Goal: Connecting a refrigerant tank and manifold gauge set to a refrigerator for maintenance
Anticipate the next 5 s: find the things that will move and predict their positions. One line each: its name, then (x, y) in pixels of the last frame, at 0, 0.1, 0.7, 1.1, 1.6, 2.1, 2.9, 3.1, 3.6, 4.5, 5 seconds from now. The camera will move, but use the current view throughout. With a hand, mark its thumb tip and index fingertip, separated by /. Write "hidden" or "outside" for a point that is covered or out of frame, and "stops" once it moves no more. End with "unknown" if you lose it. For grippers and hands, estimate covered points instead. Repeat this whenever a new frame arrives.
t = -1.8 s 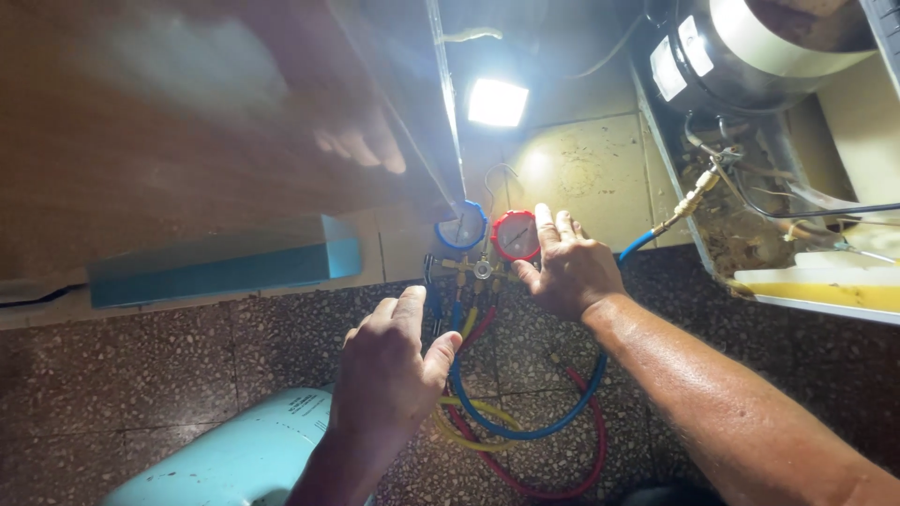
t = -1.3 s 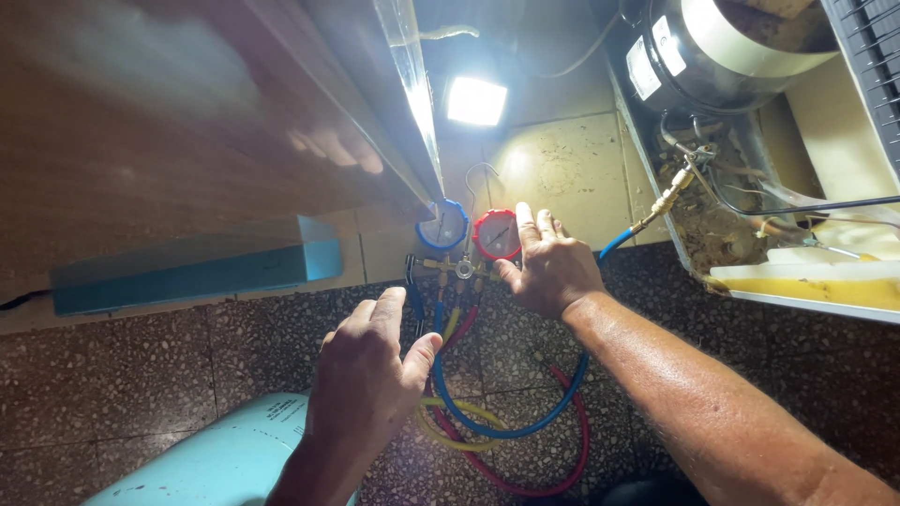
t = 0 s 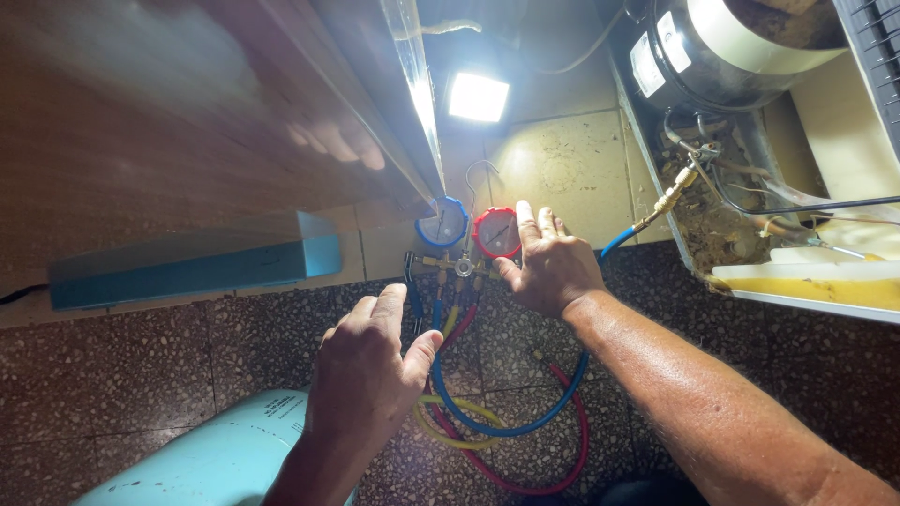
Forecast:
manifold gauge set with red and blue dials and hoses: (465, 247) (466, 247) (466, 247) (468, 248) (464, 249) (471, 254) (498, 257) stops
left hand: (438, 336)/(402, 284) (439, 337)/(402, 286) (431, 340)/(395, 300) (434, 347)/(399, 322) (438, 344)/(407, 300) (416, 324)/(385, 288) (511, 393)/(483, 371) (519, 403)/(491, 382) (454, 297)/(406, 260) (462, 327)/(412, 255) (465, 334)/(413, 256)
right hand: (499, 265)/(523, 204) (499, 265)/(523, 203) (500, 269)/(521, 208) (503, 267)/(520, 207) (500, 271)/(526, 209) (512, 273)/(511, 217) (524, 277)/(525, 226) (536, 262)/(522, 224) (545, 263)/(511, 209) (540, 263)/(501, 198) (543, 264)/(503, 195)

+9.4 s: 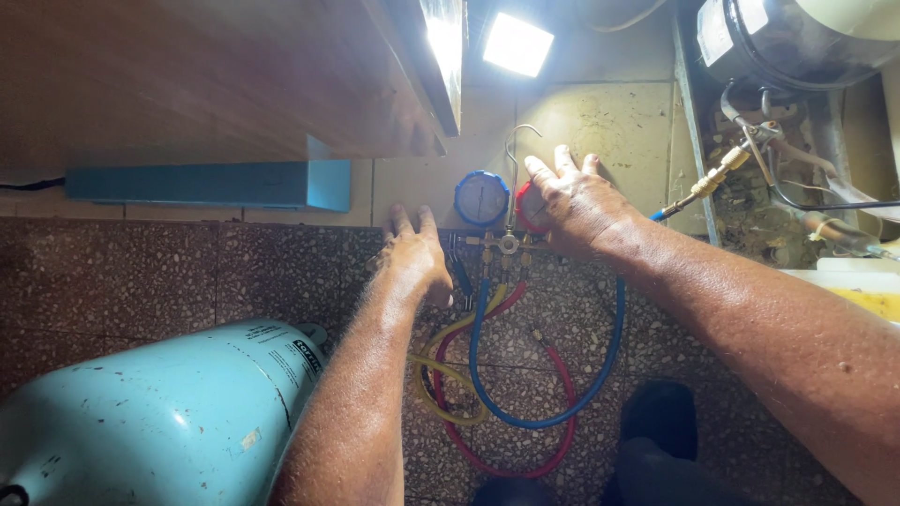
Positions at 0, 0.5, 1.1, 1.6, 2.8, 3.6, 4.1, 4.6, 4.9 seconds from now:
left hand: (444, 300)/(421, 212) (445, 303)/(421, 212) (443, 302)/(420, 210) (443, 302)/(420, 212) (449, 300)/(422, 212) (445, 302)/(422, 213) (430, 278)/(422, 226) (636, 222)/(636, 201) (677, 224)/(732, 175)
right hand: (556, 236)/(529, 159) (556, 236)/(529, 160) (554, 237)/(529, 160) (556, 235)/(531, 160) (557, 239)/(529, 160) (557, 239)/(529, 160) (557, 240)/(530, 160) (548, 219)/(538, 164) (540, 196)/(560, 159)

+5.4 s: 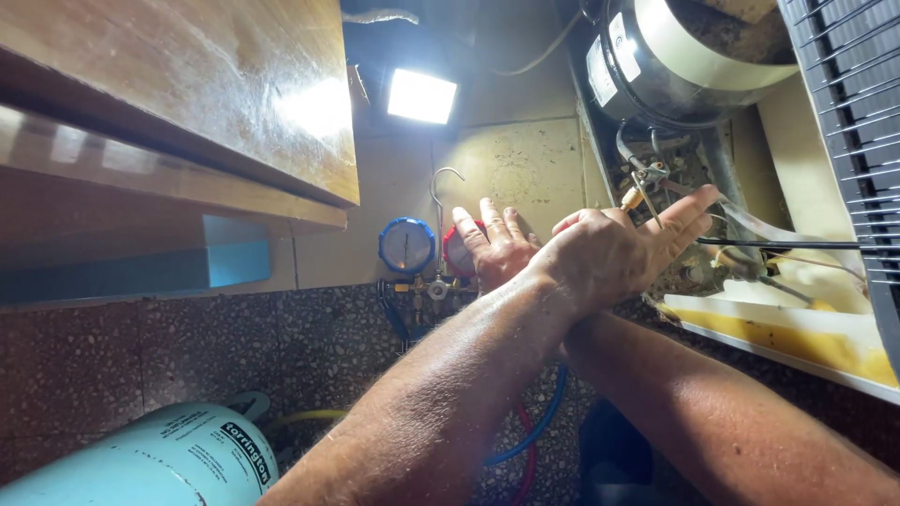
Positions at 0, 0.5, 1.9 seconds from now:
left hand: (644, 258)/(708, 218) (660, 241)/(707, 188) (537, 320)/(533, 326)
right hand: (476, 270)/(450, 211) (489, 287)/(459, 212) (486, 275)/(460, 212)

